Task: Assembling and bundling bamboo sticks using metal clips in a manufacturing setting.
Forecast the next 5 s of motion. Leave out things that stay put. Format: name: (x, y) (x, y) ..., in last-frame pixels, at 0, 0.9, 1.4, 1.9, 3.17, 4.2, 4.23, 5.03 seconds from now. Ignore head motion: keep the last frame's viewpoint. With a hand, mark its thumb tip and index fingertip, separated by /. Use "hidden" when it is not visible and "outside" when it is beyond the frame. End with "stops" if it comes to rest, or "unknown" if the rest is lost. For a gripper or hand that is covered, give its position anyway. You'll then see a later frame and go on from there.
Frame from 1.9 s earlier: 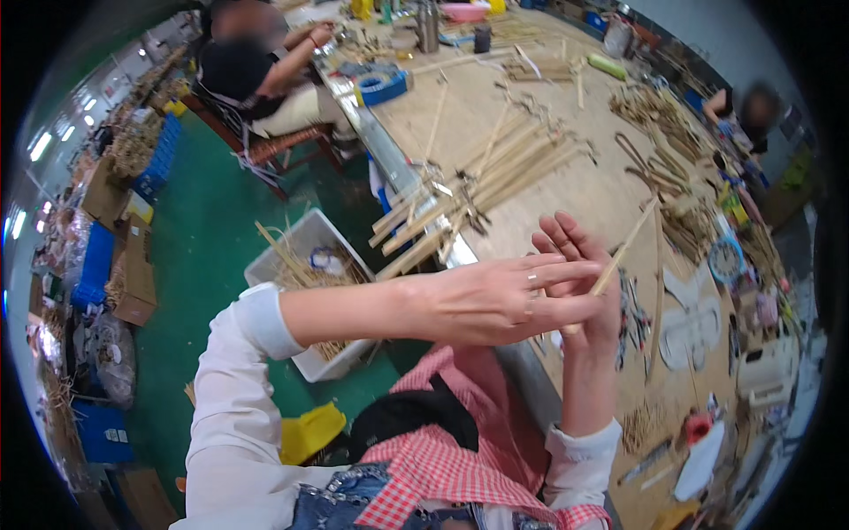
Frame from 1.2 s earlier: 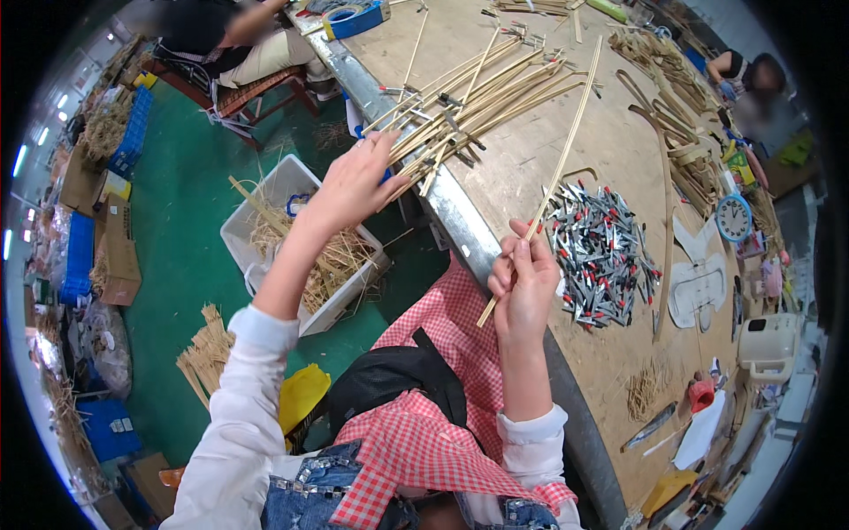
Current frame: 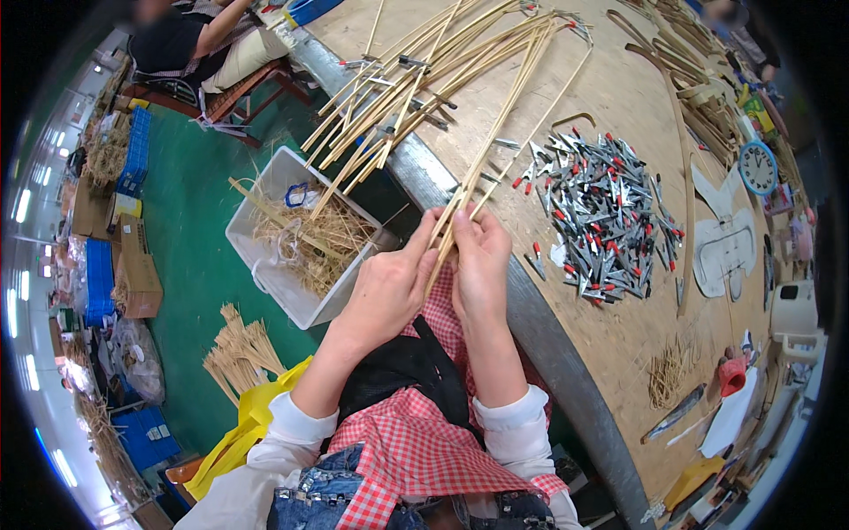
bundle of bamboo sticks: (483, 159) (558, 159) (567, 159) (569, 162) (575, 179) (537, 169) (535, 167) (550, 171)
left hand: (430, 253)/(427, 214) (353, 176)/(370, 194) (332, 118)/(334, 125) (357, 87)/(351, 97) (353, 101)/(338, 108) (341, 120)/(334, 96) (336, 127)/(331, 112) (366, 113)/(353, 117)
right hand: (458, 211)/(454, 205) (498, 203)/(479, 204) (527, 207)/(507, 219) (521, 219)/(501, 230) (531, 229)/(510, 238) (491, 207)/(488, 207) (491, 207)/(488, 209) (507, 194)/(503, 201)

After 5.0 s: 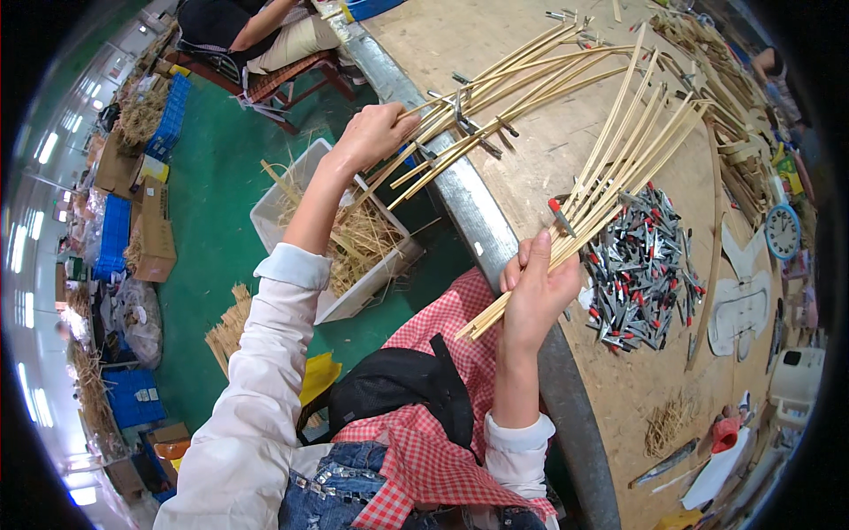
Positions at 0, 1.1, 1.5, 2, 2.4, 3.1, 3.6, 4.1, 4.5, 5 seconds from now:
bundle of bamboo sticks: (592, 215) (564, 203) (578, 213) (587, 223) (589, 226) (582, 223) (514, 210) (501, 234) (546, 281) (545, 267)
left hand: (412, 122)/(397, 124) (374, 192)/(372, 178) (376, 148)/(373, 145) (407, 149)/(399, 145) (421, 160)/(405, 157) (438, 179)/(430, 185) (447, 284)/(448, 275) (456, 304)/(468, 296) (476, 380)/(512, 327) (499, 357)/(514, 339)
right hand: (546, 231)/(542, 237) (518, 232)/(528, 227) (538, 234)/(538, 241) (544, 242)/(551, 242) (543, 247)/(550, 245) (520, 242)/(535, 240) (466, 233)/(490, 216) (455, 252)/(490, 228) (471, 323)/(527, 307) (469, 346)/(526, 316)

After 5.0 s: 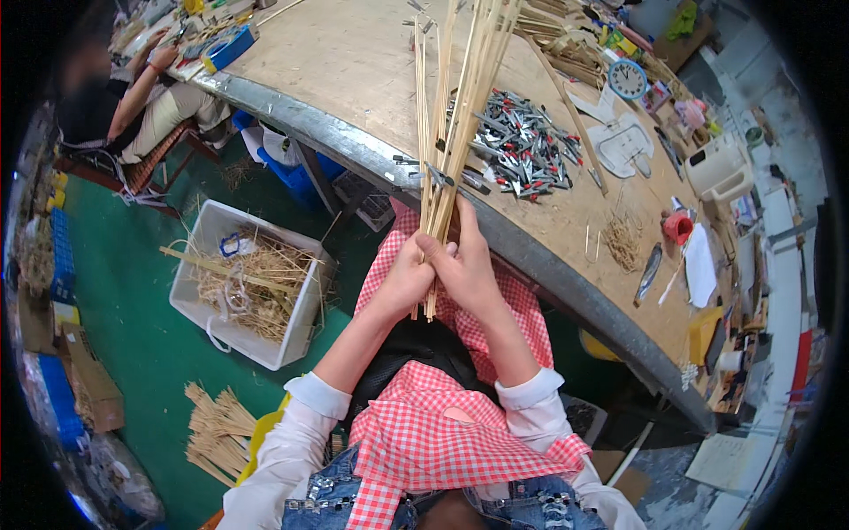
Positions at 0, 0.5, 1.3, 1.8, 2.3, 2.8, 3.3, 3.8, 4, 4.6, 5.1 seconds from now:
bundle of bamboo sticks: (446, 152) (431, 144) (442, 156) (442, 159) (444, 159) (438, 157) (434, 157) (434, 153) (423, 150) (415, 149) (446, 149)
left hand: (451, 247)/(454, 231) (442, 244)/(439, 234) (447, 253)/(440, 240) (447, 258)/(438, 243) (452, 254)/(445, 246) (452, 253)/(444, 244) (448, 250)/(442, 243) (448, 253)/(443, 242) (440, 247)/(434, 235) (439, 244)/(434, 230) (453, 252)/(447, 248)
right hand: (423, 233)/(452, 193) (475, 183)/(475, 180) (510, 184)/(495, 180) (517, 192)/(511, 193) (496, 174)/(491, 179) (521, 174)/(503, 171) (538, 170)/(523, 175) (505, 154)/(500, 156) (540, 158)/(520, 160) (529, 129)/(498, 133) (502, 119)/(492, 128)

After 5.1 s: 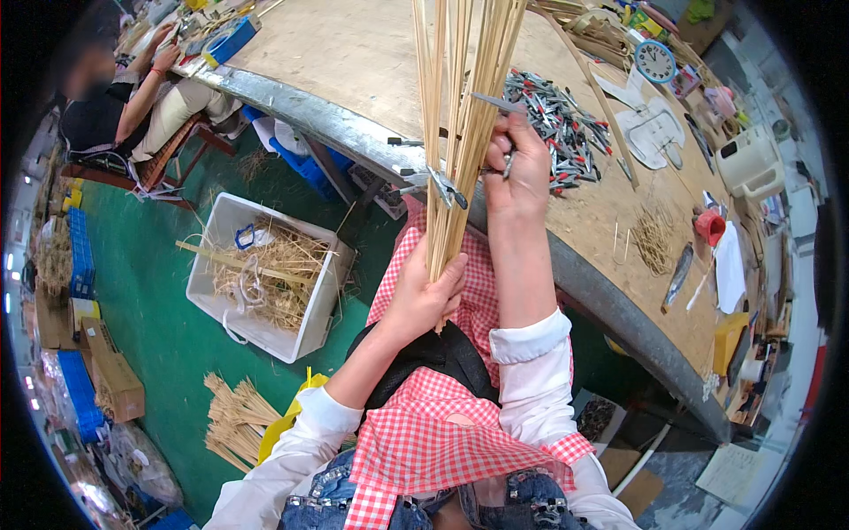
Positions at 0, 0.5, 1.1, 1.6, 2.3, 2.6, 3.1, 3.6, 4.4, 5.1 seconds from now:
bundle of bamboo sticks: (458, 139) (439, 138) (410, 144) (399, 157) (390, 165) (391, 164) (396, 168) (397, 168) (394, 163) (402, 150)
left hand: (466, 255)/(460, 251) (453, 247)/(447, 238) (432, 235)/(433, 249) (407, 226)/(432, 236) (411, 238)/(431, 225) (419, 239)/(433, 225) (425, 220)/(439, 221) (433, 231)/(437, 235) (421, 242)/(422, 253) (418, 251)/(421, 257)
right hand: (520, 104)/(509, 114) (506, 88)/(495, 104) (442, 162)/(435, 145) (423, 169)/(425, 160) (418, 165)/(424, 159) (415, 165)/(427, 162) (446, 148)/(448, 159) (458, 159)/(450, 158) (471, 174)/(468, 189) (466, 152)/(462, 172)

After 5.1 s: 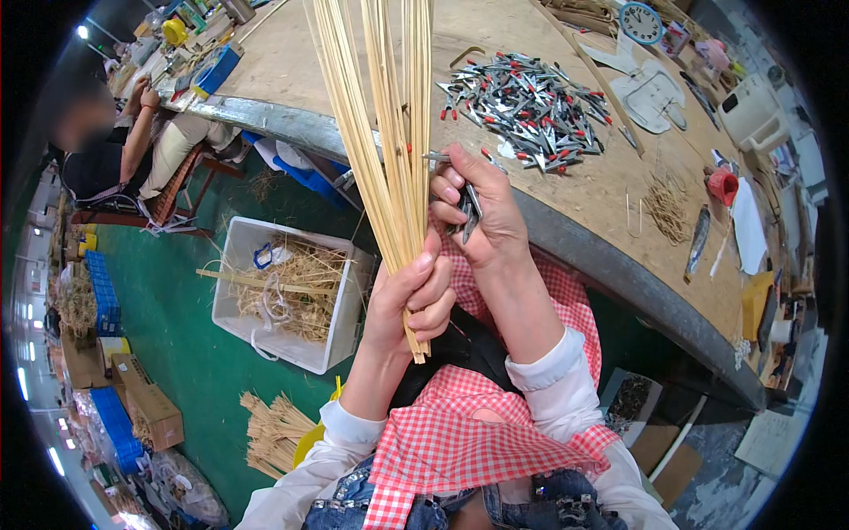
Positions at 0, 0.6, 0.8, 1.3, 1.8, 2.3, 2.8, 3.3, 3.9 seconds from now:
bundle of bamboo sticks: (391, 152) (386, 136) (422, 115) (497, 93) (454, 128) (420, 145) (412, 147) (407, 152) (389, 152)
left hand: (421, 251)/(426, 256) (443, 243)/(435, 247) (451, 238)/(424, 221) (477, 265)/(449, 221) (480, 293)/(482, 273) (456, 239)/(451, 233) (447, 235)/(451, 228) (451, 231)/(446, 213) (436, 226)/(425, 204)
right hand: (458, 144)/(457, 164) (490, 81)/(534, 56) (428, 88)/(432, 89) (462, 70)/(463, 63) (448, 85)/(418, 79) (450, 182)/(451, 178) (467, 170)/(456, 162) (450, 184)/(444, 190) (420, 173)/(419, 177)

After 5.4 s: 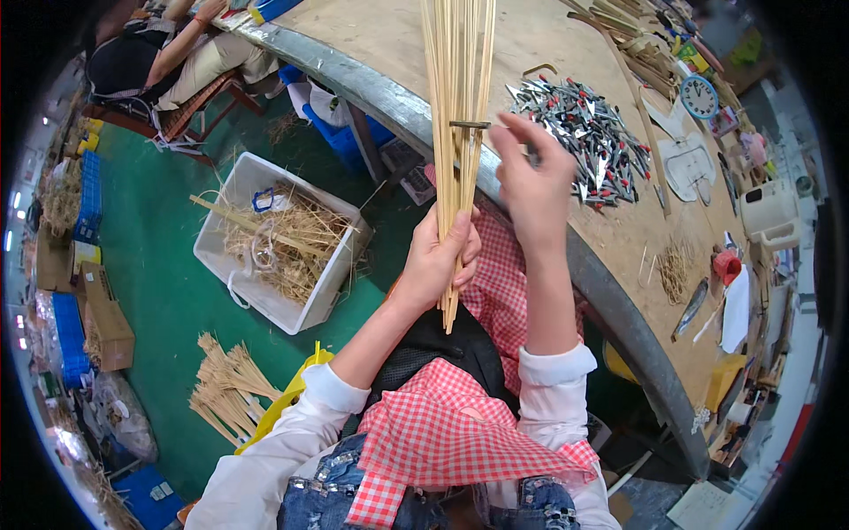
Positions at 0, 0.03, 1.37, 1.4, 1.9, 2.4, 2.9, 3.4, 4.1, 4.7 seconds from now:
bundle of bamboo sticks: (458, 130) (460, 130) (458, 148) (456, 148) (449, 146) (455, 151) (499, 180) hidden outside outside
left hand: (467, 210)/(477, 216) (466, 211)/(478, 217) (450, 209)/(468, 207) (455, 212)/(471, 209) (462, 211)/(474, 211) (472, 214)/(488, 209) (533, 283)/(558, 265) (573, 41)/outside unknown
right hand: (496, 130)/(500, 131) (493, 129)/(498, 130) (463, 171)/(471, 169) (462, 170)/(472, 170) (458, 156)/(476, 169) (591, 128)/(617, 112) (472, 142)/(469, 113) unknown

